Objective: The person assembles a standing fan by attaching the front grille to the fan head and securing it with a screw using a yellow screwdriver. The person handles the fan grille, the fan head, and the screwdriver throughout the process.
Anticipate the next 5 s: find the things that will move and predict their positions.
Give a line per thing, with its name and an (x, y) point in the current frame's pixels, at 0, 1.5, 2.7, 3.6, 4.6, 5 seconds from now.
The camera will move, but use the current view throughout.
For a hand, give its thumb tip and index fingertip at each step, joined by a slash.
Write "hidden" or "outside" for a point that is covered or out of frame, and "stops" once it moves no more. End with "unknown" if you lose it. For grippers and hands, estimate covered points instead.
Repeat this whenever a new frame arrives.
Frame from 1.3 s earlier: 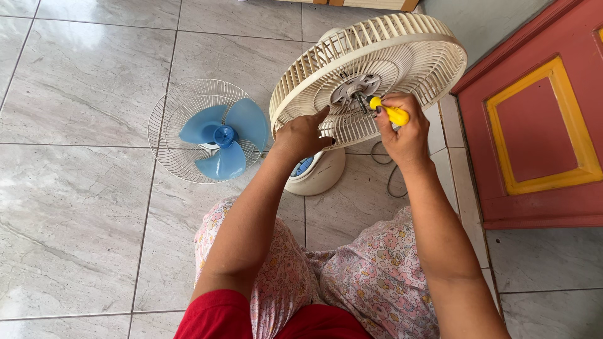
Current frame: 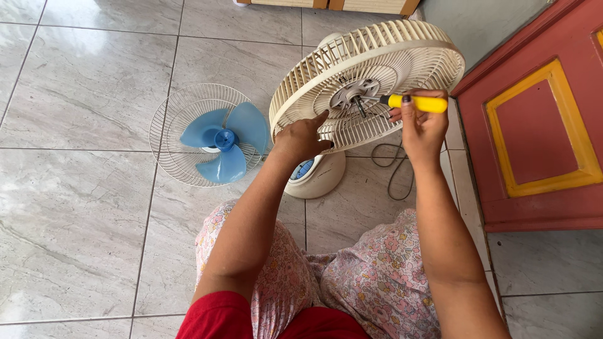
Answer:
yellow-handled screwdriver: (403, 102) (405, 84) (385, 102) (382, 106) (382, 106) (395, 103)
right hand: (405, 100)/(411, 97) (406, 83)/(411, 74) (381, 103)/(388, 94) (376, 107)/(382, 98) (377, 106)/(384, 99) (390, 105)/(401, 96)

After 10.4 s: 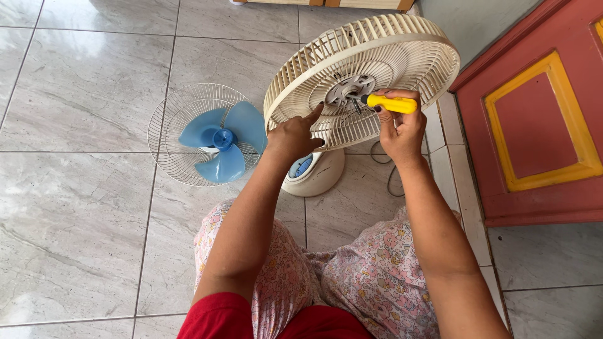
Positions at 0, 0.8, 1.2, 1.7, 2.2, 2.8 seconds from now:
yellow-handled screwdriver: (383, 103) (400, 100) (393, 119) (391, 111) (405, 108) (394, 104)
left hand: (323, 146)/(320, 104) (321, 144)/(321, 102) (327, 148)/(325, 104) (329, 149)/(327, 107) (333, 149)/(331, 105) (337, 146)/(335, 100)
right hand: (378, 105)/(387, 95) (394, 102)/(402, 95) (397, 120)/(405, 116) (391, 113)/(400, 109) (403, 109)/(415, 103) (396, 102)/(405, 99)

